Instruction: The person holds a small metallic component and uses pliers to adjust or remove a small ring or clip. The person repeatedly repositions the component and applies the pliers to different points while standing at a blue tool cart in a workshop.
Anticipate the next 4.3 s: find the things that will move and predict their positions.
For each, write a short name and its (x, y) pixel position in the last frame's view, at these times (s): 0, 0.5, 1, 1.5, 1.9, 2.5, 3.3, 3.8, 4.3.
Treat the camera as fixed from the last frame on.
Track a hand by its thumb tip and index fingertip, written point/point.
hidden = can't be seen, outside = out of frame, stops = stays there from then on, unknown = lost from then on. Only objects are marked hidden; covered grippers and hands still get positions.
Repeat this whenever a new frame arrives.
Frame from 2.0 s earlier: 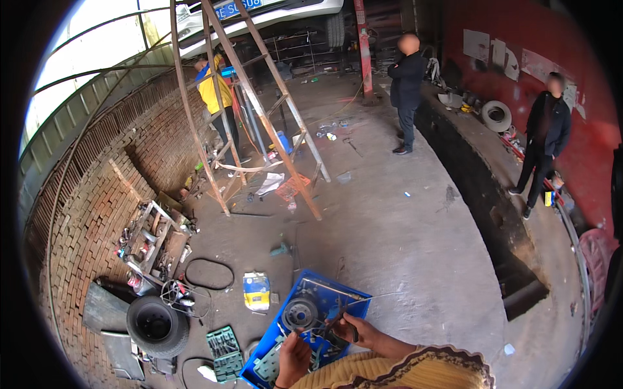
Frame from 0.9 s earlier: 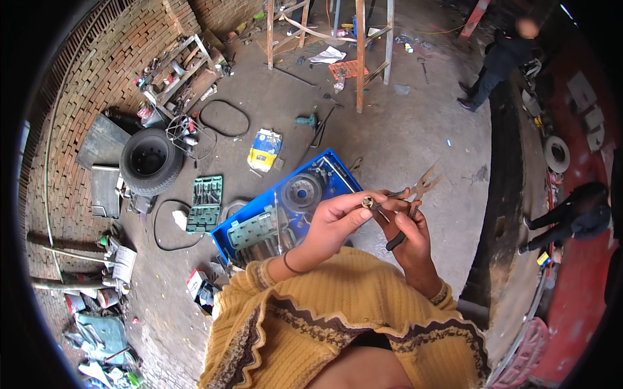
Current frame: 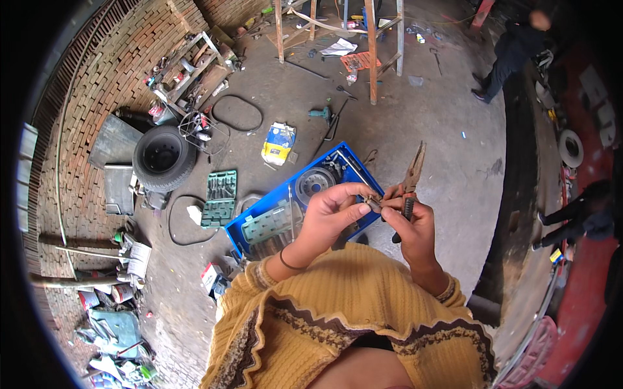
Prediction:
needle-nose pliers: (408, 191) (415, 197) (387, 224) (386, 226) (385, 221) (380, 215) (377, 209) (421, 184) (422, 183)
small metal component with thin wire: (374, 204) (362, 195) (355, 194) (353, 196) (354, 195) (349, 194) (348, 182) (365, 190) (368, 208)
left hand: (369, 208)/(371, 191) (358, 200)/(364, 188) (351, 200)/(352, 185) (351, 205)/(350, 187) (353, 205)/(349, 186) (346, 203)/(343, 185) (348, 186)/(344, 173) (356, 191)/(367, 186) (364, 217)/(367, 197)
right hand: (382, 214)/(379, 208) (394, 220)/(390, 223) (384, 243)/(388, 244) (380, 242)/(384, 235) (381, 237)/(388, 228) (380, 233)/(389, 222) (372, 219)/(379, 214) (391, 207)/(389, 206) (388, 208)/(388, 209)

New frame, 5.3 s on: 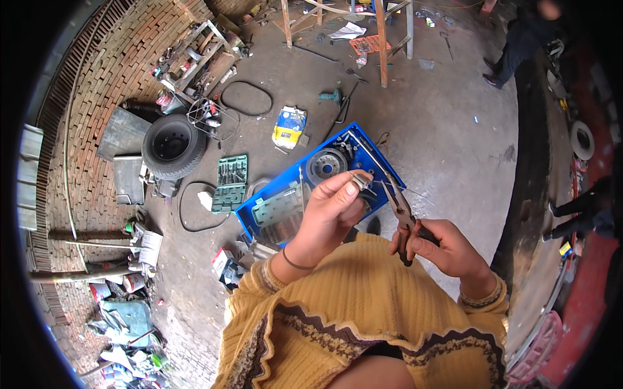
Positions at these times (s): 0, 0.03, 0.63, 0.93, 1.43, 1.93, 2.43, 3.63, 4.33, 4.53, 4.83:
needle-nose pliers: (404, 218) (404, 218) (397, 222) (395, 221) (392, 218) (392, 213) (402, 214) (407, 210) (410, 219) (411, 227) (413, 226)
small metal component with thin wire: (360, 182) (360, 182) (360, 187) (359, 187) (359, 187) (360, 187) (361, 190) (365, 187) (368, 194) (370, 199) (379, 196)
left hand: (355, 185)/(370, 179) (354, 185)/(369, 179) (362, 199)/(364, 179) (361, 199)/(360, 179) (362, 199)/(360, 178) (362, 198)/(359, 176) (362, 202)/(364, 182) (363, 194)/(369, 173) (362, 201)/(367, 180) (367, 207)/(371, 187) (369, 201)/(380, 181)
right hand: (410, 241)/(412, 254) (410, 241)/(413, 255) (408, 246)/(408, 256) (401, 240)/(403, 254) (397, 237)/(396, 242) (392, 227)/(393, 219) (404, 233)/(412, 228) (409, 232)/(415, 229) (409, 236)/(419, 235) (407, 243)/(419, 241) (408, 241)/(421, 242)

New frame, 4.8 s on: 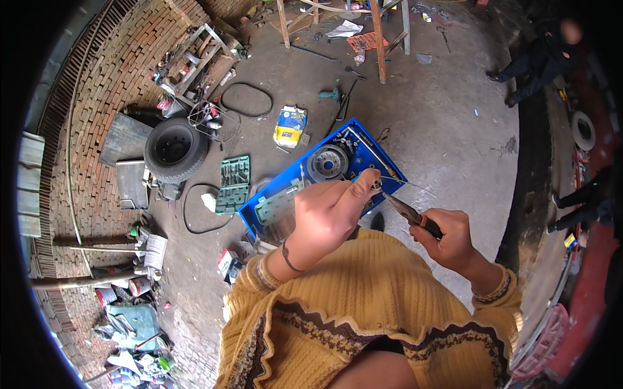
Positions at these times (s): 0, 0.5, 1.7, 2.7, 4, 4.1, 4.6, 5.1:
needle-nose pliers: (413, 216) (409, 223) (421, 206) (395, 211) (372, 166) (372, 169) (408, 163) (386, 177)
small metal component with thin wire: (376, 185) (385, 197) (359, 172) (342, 150) (347, 156) (346, 157) (357, 159) hidden
left hand: (367, 191)/(376, 169) (385, 216)/(387, 190) (365, 180)/(367, 164) (328, 145)/(351, 146) (347, 154)/(367, 148) (346, 155)/(368, 149) (349, 150)/(367, 156) (350, 159)/(375, 154)
right hand: (408, 231)/(422, 231) (412, 237)/(406, 246) (420, 219)/(415, 230) (397, 225)/(397, 227) (372, 184)/(378, 173) (372, 186)/(377, 175) (392, 185)/(400, 178) (381, 192)/(389, 179)

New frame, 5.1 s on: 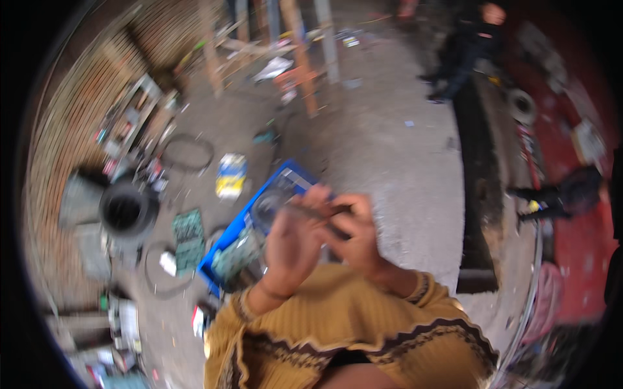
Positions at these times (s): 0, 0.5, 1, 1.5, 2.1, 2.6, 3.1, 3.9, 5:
needle-nose pliers: (321, 216) (323, 196) (394, 228) (376, 213) (366, 205) (375, 208) (373, 213) (362, 244) (358, 224)
small metal component with thin wire: hidden hidden hidden (356, 225) (351, 223) (361, 229) (363, 234) (323, 222) (311, 214)
left hand: (284, 207)/(305, 198) (294, 189)/(315, 185) (335, 204)/(347, 205) (358, 231)/(368, 222) (354, 233)/(360, 218) (360, 240)/(366, 225) (365, 247)/(372, 230) (330, 232)/(318, 213) (315, 220)/(306, 212)
right hand: (320, 230)/(324, 217) (323, 216)/(329, 204) (377, 231)/(379, 228) (361, 237)/(362, 226) (356, 230)/(351, 222) (367, 233)/(360, 229) (369, 241)/(356, 230) (364, 264)/(366, 262) (368, 237)/(377, 228)

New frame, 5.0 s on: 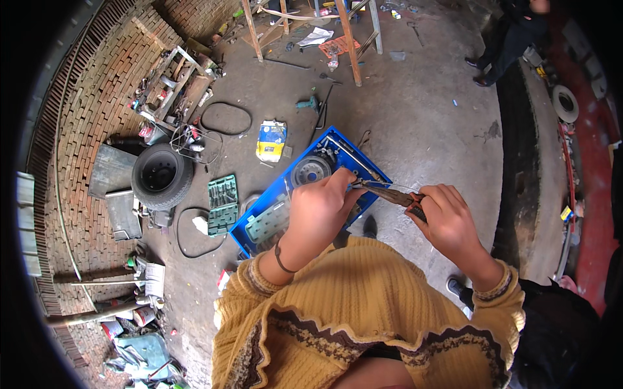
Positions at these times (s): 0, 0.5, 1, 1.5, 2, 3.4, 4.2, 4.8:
needle-nose pliers: (403, 199) (403, 206) (401, 213) (399, 218) (404, 220) (414, 219) (426, 223) (423, 221)
small metal component with thin wire: (355, 184) (363, 184) (367, 188) (371, 186) (365, 194) (371, 195) (356, 182) (371, 193)
left hand: (359, 190)/(350, 180) (365, 195)/(352, 183) (375, 200)/(362, 186) (362, 195)/(362, 184) (373, 208)/(373, 196) (377, 208)/(375, 190) (351, 180)/(372, 182) (376, 207)/(371, 191)
right hand: (412, 215)/(423, 206) (405, 222)/(414, 214) (401, 229)/(408, 232) (396, 233)/(404, 232) (403, 237)/(411, 238) (413, 237)/(407, 242) (423, 239)/(412, 243) (420, 238)/(414, 241)

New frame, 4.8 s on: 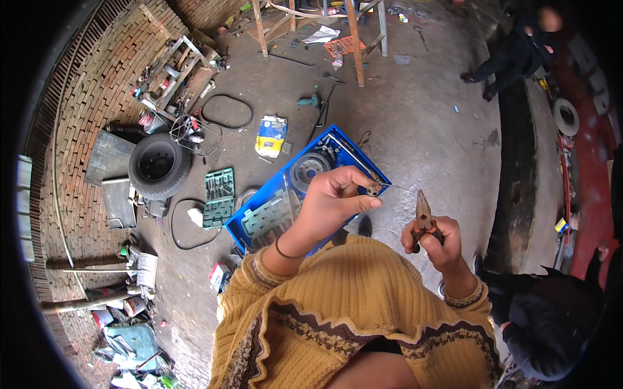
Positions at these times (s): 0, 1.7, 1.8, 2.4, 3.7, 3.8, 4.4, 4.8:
needle-nose pliers: (423, 220) (415, 236) (415, 236) (414, 223) (396, 210) (397, 210) (396, 206) (384, 233)
small metal component with thin wire: (374, 190) (353, 170) (350, 170) (325, 154) (361, 184) (362, 184) (364, 180) (356, 165)
left hand: (378, 203)/(374, 188) (362, 180)/(349, 167) (360, 180)/(347, 166) (337, 162)/(325, 148) (365, 194)/(362, 177) (365, 194)/(362, 176) (364, 192)/(361, 175) (359, 171)/(357, 163)
right hand: (420, 236)/(414, 239) (409, 250)/(410, 248) (410, 250)/(410, 247) (411, 240)/(403, 232) (399, 228)/(398, 230) (399, 227)/(400, 231) (397, 221)/(401, 229) (385, 246)/(390, 237)

